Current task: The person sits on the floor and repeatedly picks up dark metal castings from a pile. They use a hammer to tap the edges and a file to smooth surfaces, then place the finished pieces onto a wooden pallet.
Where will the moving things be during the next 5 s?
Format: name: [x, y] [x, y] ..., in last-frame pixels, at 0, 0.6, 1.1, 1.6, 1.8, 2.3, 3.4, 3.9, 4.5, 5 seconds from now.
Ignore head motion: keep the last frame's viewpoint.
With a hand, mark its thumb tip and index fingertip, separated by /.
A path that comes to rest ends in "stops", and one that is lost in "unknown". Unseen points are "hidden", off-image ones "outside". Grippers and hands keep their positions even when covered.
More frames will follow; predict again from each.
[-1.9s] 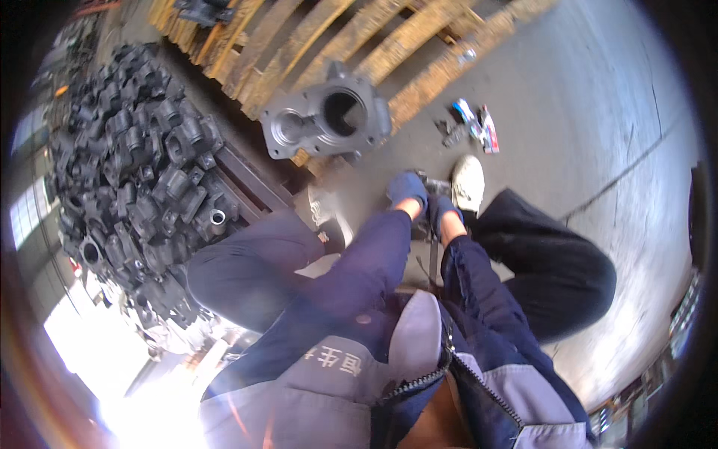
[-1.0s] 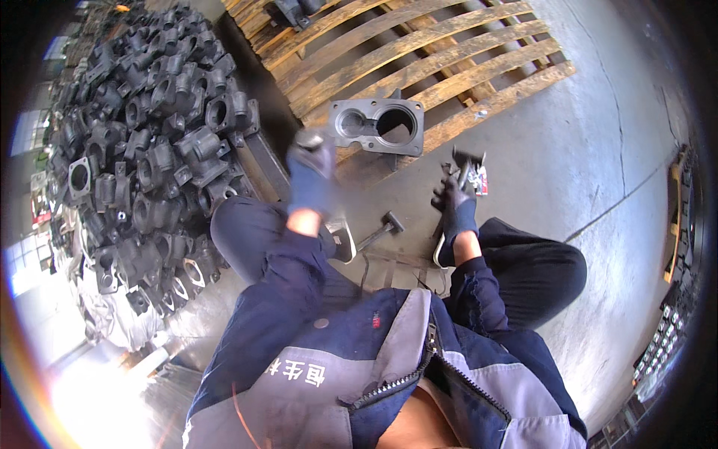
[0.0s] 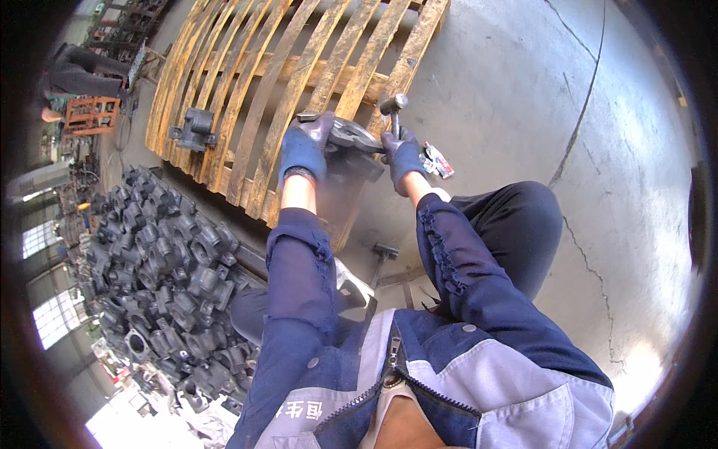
dark metal casting with flange: [352, 144] [318, 171] [323, 173] [337, 173] [333, 167] [299, 169] [309, 163] [309, 163] [310, 164] [287, 198]
hammer with thick cylindrical steel head: [395, 113] [357, 145] [366, 160] [366, 177] [361, 172] [345, 158] [336, 136] [323, 143] [341, 151] [383, 171]
slim metal hand tool: [310, 119] [283, 178] [297, 190] [306, 174] [303, 148] [252, 170] [268, 160] [265, 160] [269, 160] [255, 245]
left hand: [326, 118]/[320, 123] [301, 177]/[293, 168] [317, 182]/[305, 174] [320, 164]/[314, 164] [317, 145]/[306, 133] [265, 159]/[264, 159] [284, 165]/[263, 162] [282, 160]/[270, 160] [287, 159]/[277, 155] [254, 225]/[245, 220]
right hand: [385, 133]/[386, 137] [346, 164]/[347, 165] [357, 181]/[359, 182] [360, 199]/[368, 199] [359, 196]/[366, 196] [351, 173]/[346, 179] [357, 155]/[359, 162] [342, 160]/[342, 169] [353, 168]/[352, 180] [389, 190]/[397, 186]

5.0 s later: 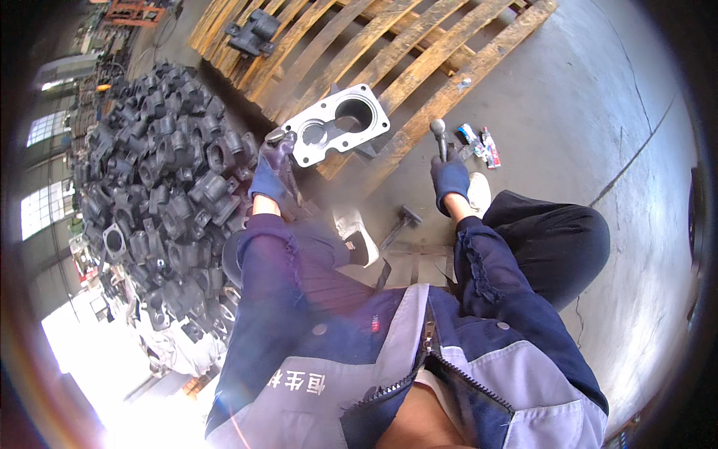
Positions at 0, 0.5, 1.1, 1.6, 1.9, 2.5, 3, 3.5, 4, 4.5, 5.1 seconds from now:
dark metal casting with flange: [337, 125] [328, 139] [328, 139] [348, 130] [335, 129] [349, 129] [375, 129] [377, 140] [383, 149] [387, 133] [394, 130]
hammer with thick cylindrical steel head: [440, 136] [421, 185] [426, 187] [426, 187] [426, 187] [426, 187] [426, 187] [426, 187] [430, 187] [419, 156] [357, 139]
slim metal hand tool: [285, 163] [295, 196] [396, 219] [465, 204] [419, 210] stops
left hand: [290, 141]/[279, 135] [295, 163]/[301, 170] [321, 157]/[316, 147] [326, 149]/[319, 158] [297, 138]/[277, 137] [344, 124]/[333, 116] [347, 125]/[363, 129] [341, 138]/[353, 141] [346, 160]/[345, 150] [351, 128]/[354, 139] [358, 122]/[363, 132]
right hand: [438, 156]/[444, 156] [420, 179]/[425, 178] [398, 201]/[399, 204] [449, 210]/[454, 212] [434, 116]/[442, 107] [473, 57]/[473, 56] [452, 144]/[450, 141] [451, 200]/[453, 200] [434, 203]/[438, 204] [428, 169]/[423, 169] [406, 146]/[404, 159]

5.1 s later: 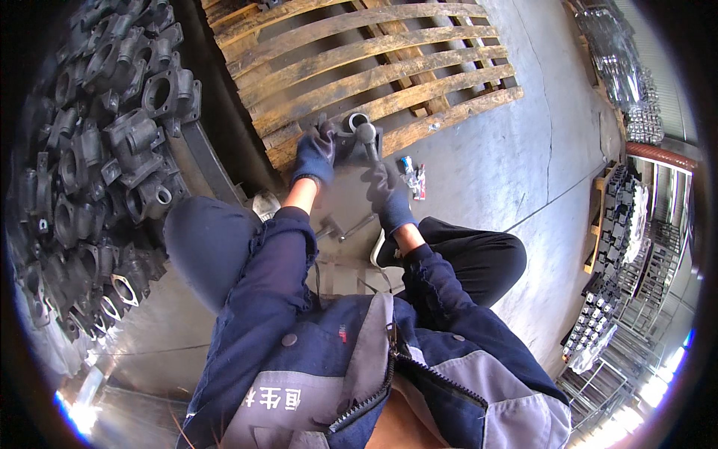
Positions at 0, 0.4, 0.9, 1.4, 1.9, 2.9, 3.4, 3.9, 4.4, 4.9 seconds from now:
hammer with thick cylindrical steel head: [369, 143] [371, 139] [390, 131] [370, 133] [369, 136] [396, 103] [422, 110] [414, 109] [435, 141] [367, 214]
right hand: [382, 162]/[368, 173] [377, 162]/[366, 172] [390, 160]/[375, 173] [381, 161]/[368, 176] [384, 157]/[374, 176] [376, 103]/[368, 96] [377, 114]/[373, 105] [379, 114]/[373, 103] [403, 148]/[399, 138] [362, 212]/[363, 217]

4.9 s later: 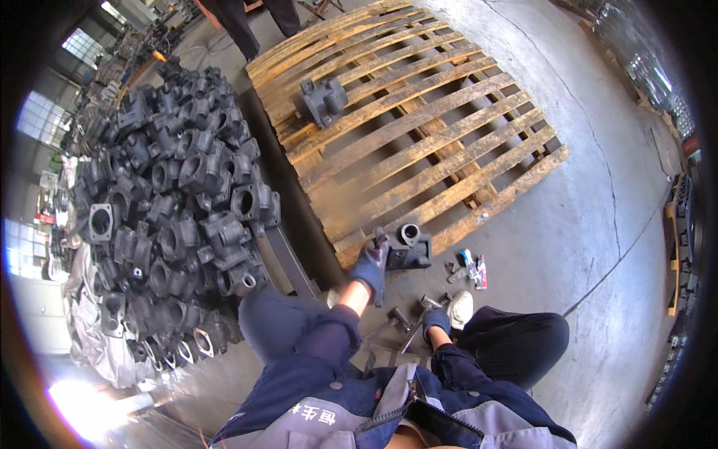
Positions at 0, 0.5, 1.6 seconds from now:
dark metal casting with flange: [402, 249] [401, 147] [355, 80]
left hand: [385, 236]/[384, 242] [377, 125]/[374, 140] [310, 345]/[311, 345]
right hand: [428, 305]/[431, 309] [410, 299]/[412, 303] [436, 285]/[437, 295]

